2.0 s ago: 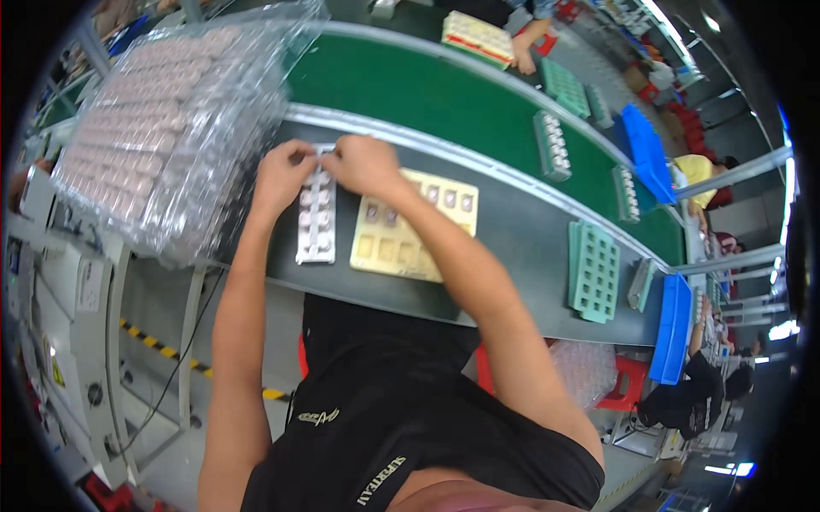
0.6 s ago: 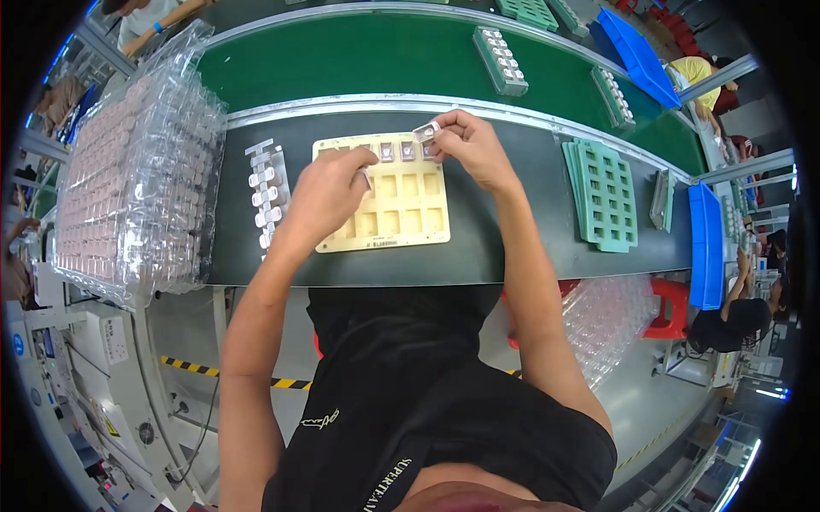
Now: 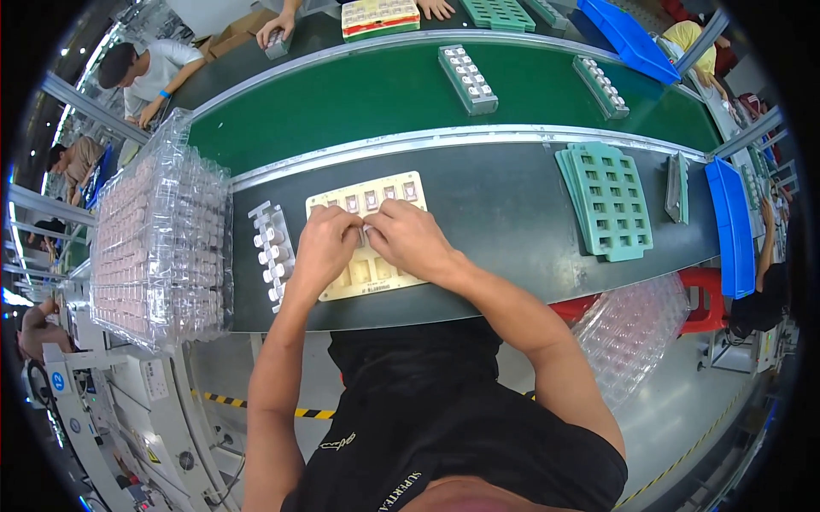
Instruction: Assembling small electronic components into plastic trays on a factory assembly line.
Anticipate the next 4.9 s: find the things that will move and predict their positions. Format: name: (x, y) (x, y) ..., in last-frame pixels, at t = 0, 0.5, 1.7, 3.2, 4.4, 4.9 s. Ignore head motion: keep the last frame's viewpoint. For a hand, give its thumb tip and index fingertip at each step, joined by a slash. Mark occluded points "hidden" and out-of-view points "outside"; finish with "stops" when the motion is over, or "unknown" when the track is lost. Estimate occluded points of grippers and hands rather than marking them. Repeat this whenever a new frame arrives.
small pink component shell: (259, 241) (259, 241) (247, 235) (399, 227) stops
small pink component shell: (270, 234) (270, 234) (299, 184) (419, 222) stops
small pink component shell: (275, 251) (275, 251) (275, 251) (275, 251) (283, 249) (313, 251)
left hand: (352, 229)/(357, 224) (351, 232)/(353, 225) (254, 235)/(253, 222) (249, 273)/(249, 263) (274, 256)/(272, 247) (246, 252)/(245, 244)
right hand: (373, 231)/(369, 222) (375, 228)/(374, 226) (302, 193)/(304, 182) (467, 255)/(463, 226) (281, 257)/(299, 244) (285, 240)/(292, 230)

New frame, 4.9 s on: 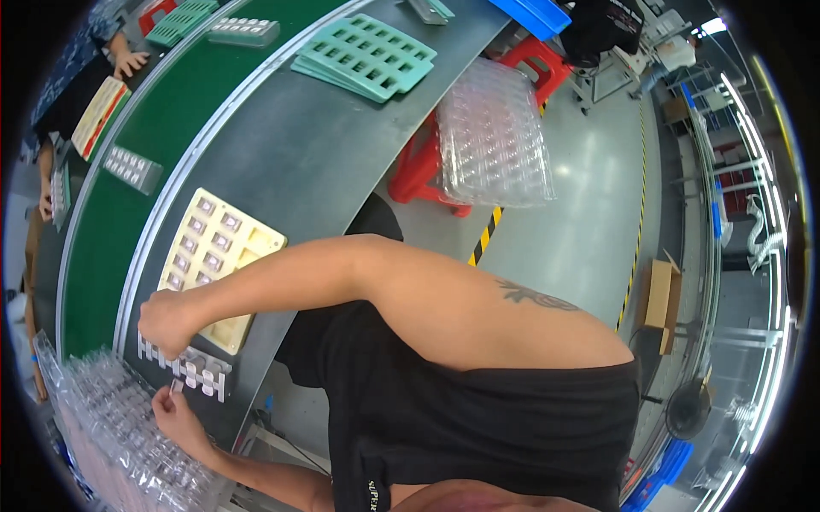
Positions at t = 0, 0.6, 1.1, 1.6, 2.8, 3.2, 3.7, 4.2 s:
small pink component shell: (176, 387) (215, 327) (216, 333) stops
small pink component shell: (192, 334) (214, 294) (230, 301) stops
small pink component shell: (208, 389) (208, 389) (208, 389) hidden (211, 387) (200, 407) (228, 285) hidden
small pink component shell: (209, 375) hidden hidden hidden (212, 372) (197, 349) (253, 261) (251, 258)
left hand: (172, 390)/(167, 385) (206, 329)/(201, 317) (216, 326)/(214, 322) (196, 323)/(187, 316) (219, 384)/(211, 382) (205, 408)/(197, 402) (229, 289)/(223, 275) (237, 274)/(235, 266)
right hand: (177, 348)/(175, 336) (218, 285)/(214, 276) (229, 289)/(227, 285) (213, 294)/(200, 287) (222, 372)/(213, 358) (198, 339)/(200, 331) (249, 243)/(253, 236) (250, 247)/(242, 239)

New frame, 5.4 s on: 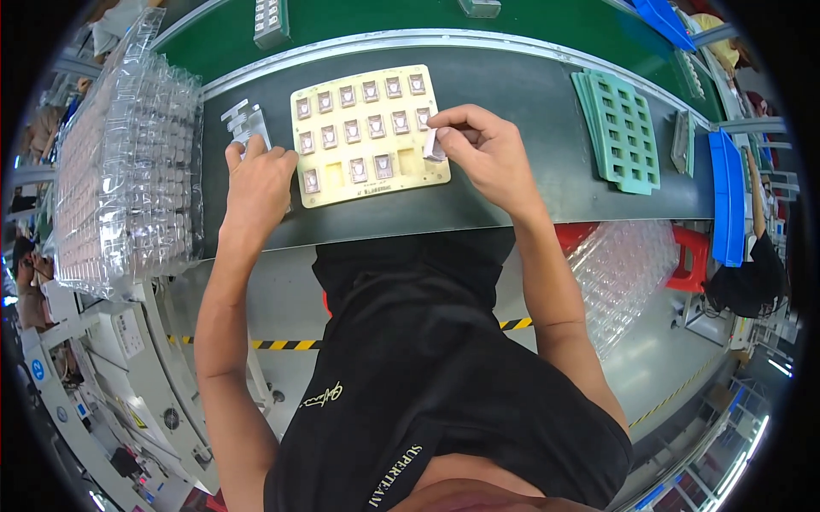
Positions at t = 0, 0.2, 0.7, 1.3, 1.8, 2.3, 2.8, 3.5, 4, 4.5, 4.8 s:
small pink component shell: (433, 143) (470, 136) (478, 136) (477, 127) (477, 127) (477, 128) (488, 121) (464, 141) (450, 136) (445, 133) (425, 117)
tiny white insert: hidden hidden hidden hidden (454, 170) (529, 152) (538, 150) (476, 142) hidden hidden hidden
left hand: (280, 172)/(285, 171) (281, 166)/(280, 166) (281, 168)/(281, 169) (500, 353)/(500, 337) (445, 163)/(438, 122) (486, 133)/(478, 113) (499, 127)/(500, 120) (451, 133)/(469, 117) (439, 129)/(454, 113) (428, 126)/(447, 109) (419, 123)/(432, 106)
right hand: (446, 131)/(436, 124) (480, 126)/(469, 119) (488, 125)/(483, 117) (511, 117)/(509, 105) (458, 176)/(451, 153) (527, 156)/(526, 145) (544, 152)/(535, 137) (489, 148)/(487, 133) (472, 147)/(460, 132) (472, 159)/(457, 133) (463, 167)/(440, 131)

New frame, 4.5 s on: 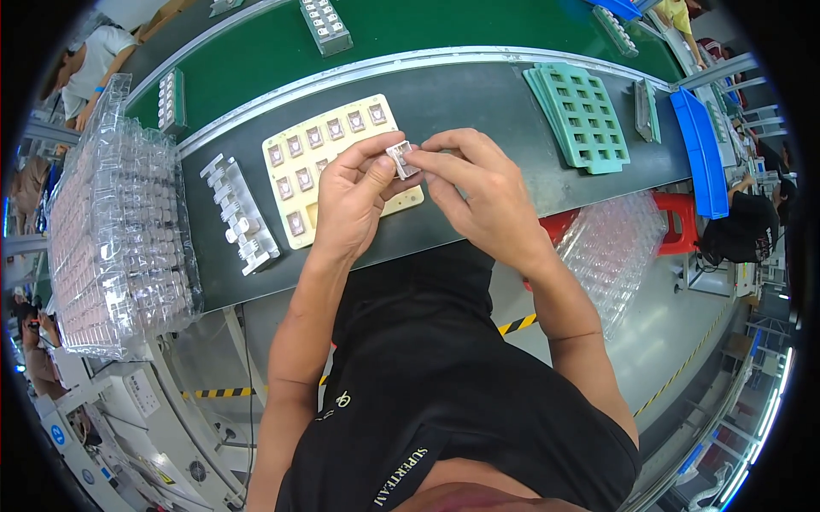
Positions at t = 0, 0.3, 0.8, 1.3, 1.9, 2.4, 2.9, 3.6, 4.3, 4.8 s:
small pink component shell: (404, 159) (383, 148) (407, 191) (319, 211) stops
small pink component shell: (232, 236) (232, 236) (232, 236) (232, 236) (243, 230) (212, 246) (387, 166) (385, 179) (382, 191) (382, 191)
small pink component shell: (243, 225) (243, 225) (243, 225) (243, 225) (243, 225) (346, 145) (409, 170) (398, 166) (404, 183) (404, 183)
left hand: (387, 156)/(402, 135) (379, 153)/(388, 134) (388, 184)/(388, 152) (282, 278)/(251, 254) (251, 233)/(242, 220) (216, 244)/(211, 232) (378, 169)/(385, 154) (376, 174)/(376, 172) (376, 207)/(377, 186) (372, 204)/(376, 184)
right hand: (432, 178)/(414, 157) (427, 187)/(399, 158) (417, 201)/(400, 170) (332, 215)/(320, 196) (270, 222)/(264, 200) (361, 151)/(349, 137) (408, 171)/(403, 164) (398, 165)/(401, 163) (416, 175)/(415, 167) (424, 172)/(423, 166)

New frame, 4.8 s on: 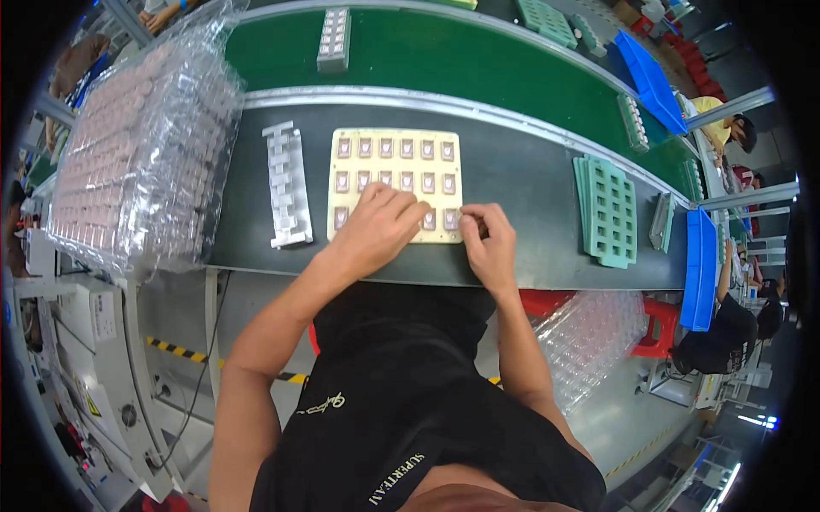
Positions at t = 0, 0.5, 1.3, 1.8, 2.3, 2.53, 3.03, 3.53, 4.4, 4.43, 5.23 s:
metal component rack: (287, 186) (287, 186) (287, 186) (283, 185) (402, 103) (643, 148) (655, 209) (653, 201) stops
metal component rack: (632, 122) (632, 122) (632, 122) (632, 122) (632, 122) (632, 122) (632, 122) (602, 98) (547, 146) (537, 150) (542, 169)
left hand: (411, 227)/(423, 210) (407, 233)/(415, 208) (271, 216)/(265, 198) (241, 212)/(242, 195) (230, 224)/(233, 206) (236, 225)/(242, 208) (245, 231)/(251, 217) (244, 241)/(252, 223) (462, 337)/(458, 325) (452, 339)/(448, 327) (583, 402)/(577, 383)
right hand: (465, 215)/(466, 210) (472, 209)/(471, 204) (403, 122)/(402, 118) (260, 204)/(271, 151) (396, 98)/(426, 36) (630, 150)/(649, 124) (655, 200)/(666, 191) (602, 124)/(627, 114) (550, 167)/(589, 149) (545, 173)/(584, 153) (580, 230)/(597, 225)

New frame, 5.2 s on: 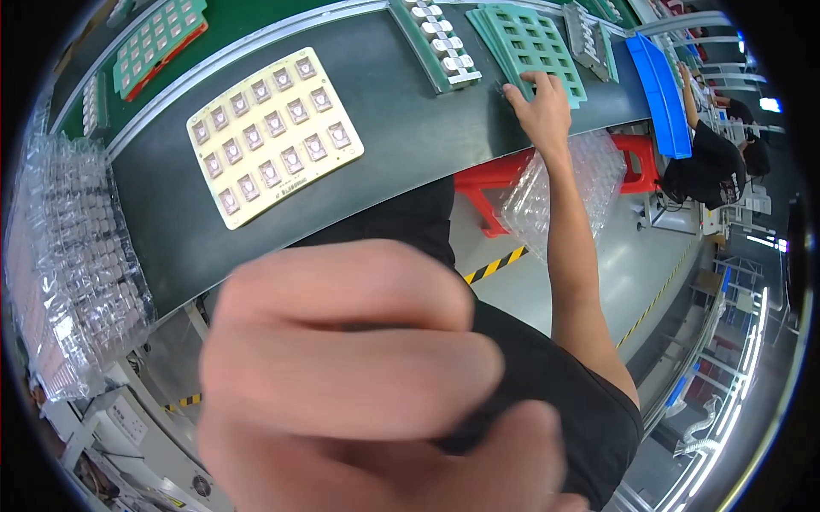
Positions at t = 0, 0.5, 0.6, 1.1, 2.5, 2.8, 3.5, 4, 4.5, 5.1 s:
green slotted cover plate: (536, 51) (533, 49) (524, 51) (589, 27) (265, 138) (267, 134) (274, 137) stops
left hand: (582, 331)/(561, 307) (556, 354)/(523, 331) (575, 362)/(545, 337) (353, 278)/(356, 265) (190, 160)/(200, 146) (191, 157)/(205, 139) (194, 163)/(207, 146) (196, 162)/(206, 149) (240, 105)/(256, 77) (245, 98)/(266, 75)
right hand: (511, 87)/(529, 76) (531, 74)/(546, 74) (543, 63)/(555, 65) (627, 48)/(628, 55) (352, 82)/(349, 71) (355, 84)/(353, 70) (355, 90)/(355, 74) (355, 90)/(356, 74) (356, 90)/(356, 70) (355, 94)/(353, 77)

